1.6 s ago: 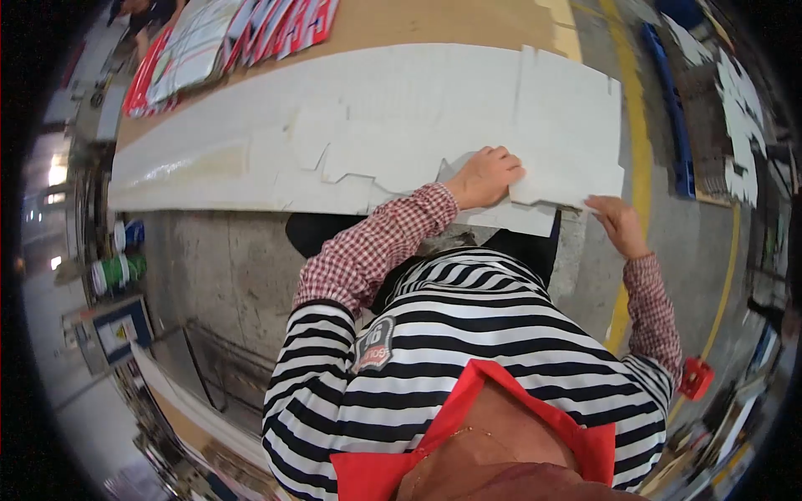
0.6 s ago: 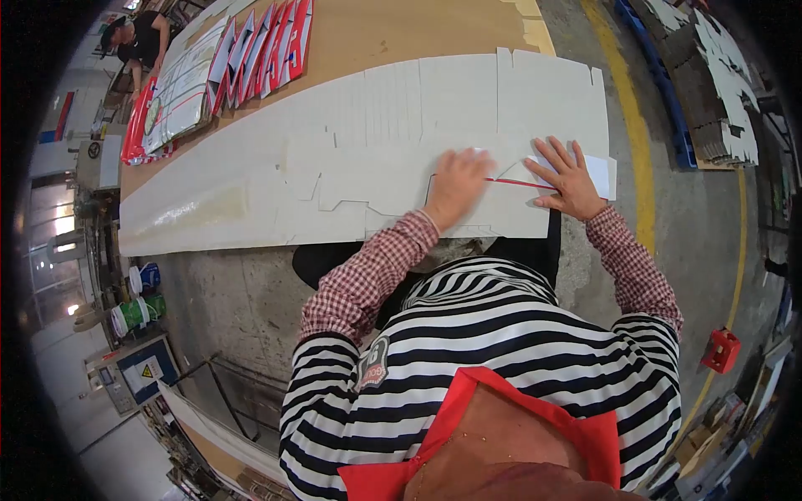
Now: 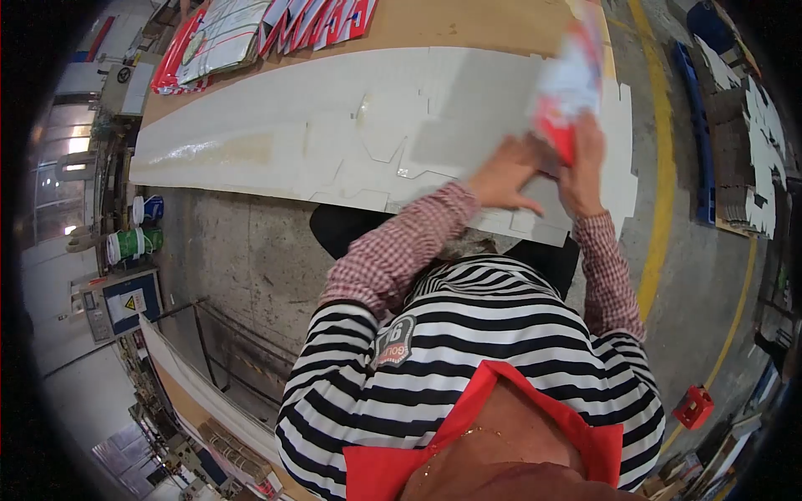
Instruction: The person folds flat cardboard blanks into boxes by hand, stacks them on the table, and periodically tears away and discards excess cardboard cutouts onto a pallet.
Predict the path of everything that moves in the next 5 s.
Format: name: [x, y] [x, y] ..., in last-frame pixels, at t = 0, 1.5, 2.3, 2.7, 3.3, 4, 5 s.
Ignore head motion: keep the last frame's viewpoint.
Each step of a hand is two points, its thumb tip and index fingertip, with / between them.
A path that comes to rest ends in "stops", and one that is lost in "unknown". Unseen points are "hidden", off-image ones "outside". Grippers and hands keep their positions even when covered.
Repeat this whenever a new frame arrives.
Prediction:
red and white cardboard box blank: [526, 125] [490, 110] [518, 99] [522, 99] [517, 100] [525, 103] outside
left hand: [536, 214]/[542, 152] [379, 164]/[392, 143] [440, 131]/[432, 100] [463, 149]/[454, 94] [467, 140]/[469, 107] [440, 112]/[458, 96] [410, 104]/[384, 82]
right hand: [564, 158]/[575, 126] [450, 153]/[441, 124] [459, 165]/[447, 129] [487, 156]/[483, 108] [476, 162]/[482, 120] [612, 148]/[598, 150] [496, 3]/outside

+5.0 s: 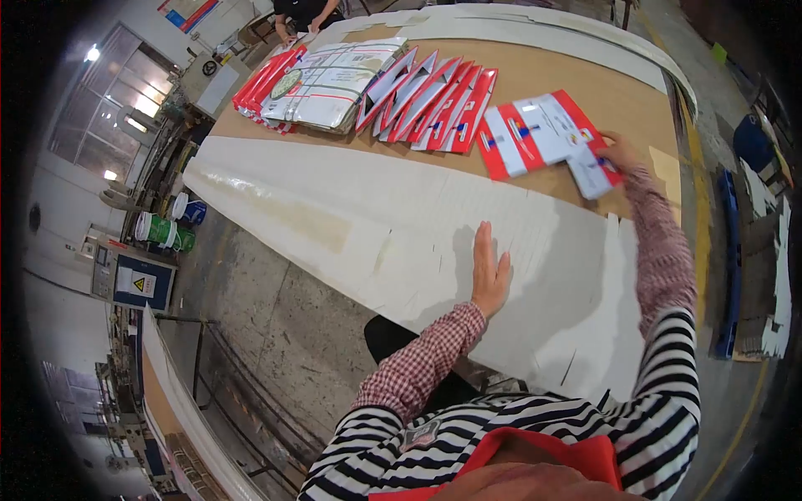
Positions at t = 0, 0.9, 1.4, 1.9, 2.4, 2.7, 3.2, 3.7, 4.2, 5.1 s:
red and white cardboard box blank: [548, 135] hidden hidden [485, 155] stops
red and white cardboard box blank: hidden [566, 335] [574, 366] [599, 360] [599, 348] [603, 351] [577, 328] [575, 320] [568, 326] [584, 323]
left hand: [506, 254]/[487, 224] [521, 259]/[515, 243] [570, 383]/[577, 367] [544, 382]/[576, 356] [570, 391]/[594, 364] [587, 418]/[618, 374] [510, 354]/[524, 327] [512, 310]/[506, 295] [453, 344]/[474, 325] [493, 309]/[479, 282]
right hand: [593, 151]/[592, 133] [623, 408]/[635, 354] [639, 392]/[638, 382] [601, 387]/[615, 355] [629, 377]/[646, 355] [663, 384]/[673, 373] [591, 344]/[588, 316] [584, 349]/[590, 323] [523, 338]/[518, 314] [522, 348]/[521, 319]

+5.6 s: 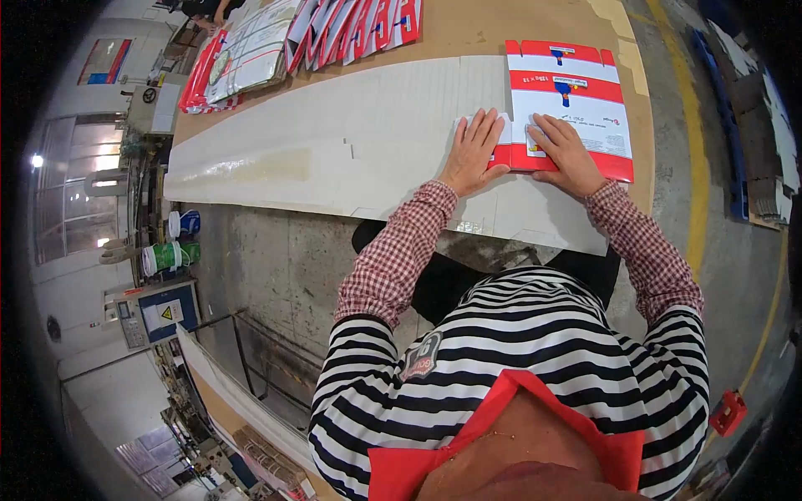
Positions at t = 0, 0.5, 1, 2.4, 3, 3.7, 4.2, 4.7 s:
red and white cardboard box blank: [560, 113] [559, 110] [575, 110] [422, 24] stops
red and white cardboard box blank: hidden hidden hidden [482, 141] [528, 177] [558, 153] [556, 145] [565, 150]
left hand: [513, 170]/[499, 120] [513, 155]/[513, 124] [504, 139]/[501, 107] [486, 135]/[460, 107] [501, 143]/[510, 123] [568, 197]/[567, 177] [513, 183]/[514, 164] [592, 241]/[602, 186]
right hand: [537, 174]/[531, 128] [529, 176]/[528, 134] [658, 153]/[643, 136] [572, 182]/[536, 130] [606, 261]/[590, 207] [640, 195]/[648, 173] [594, 221]/[594, 179] [697, 226]/[693, 209]

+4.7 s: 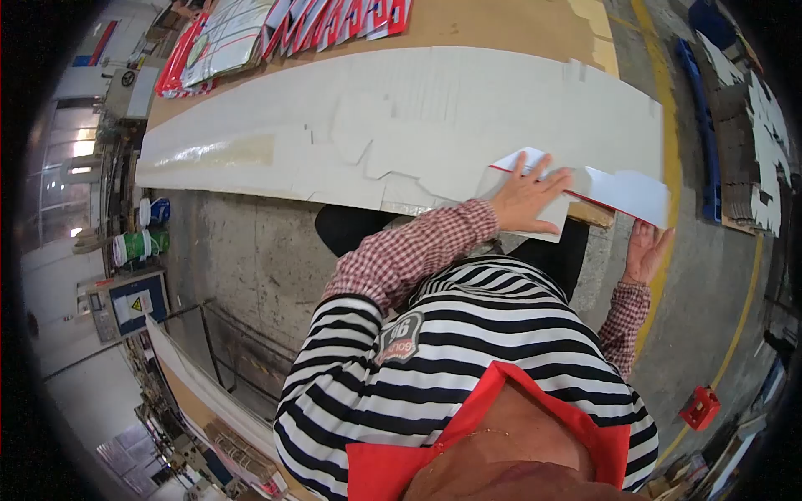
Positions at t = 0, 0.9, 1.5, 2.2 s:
red and white cardboard box blank: [533, 140] [528, 105] [499, 111] [490, 115]
left hand: [557, 231]/[569, 177] [461, 151]/[455, 142] [412, 181]/[419, 154] [365, 163]/[328, 174]
right hand: [667, 222]/[664, 205] [542, 156]/[552, 104] [459, 166]/[449, 136] [466, 170]/[451, 144]

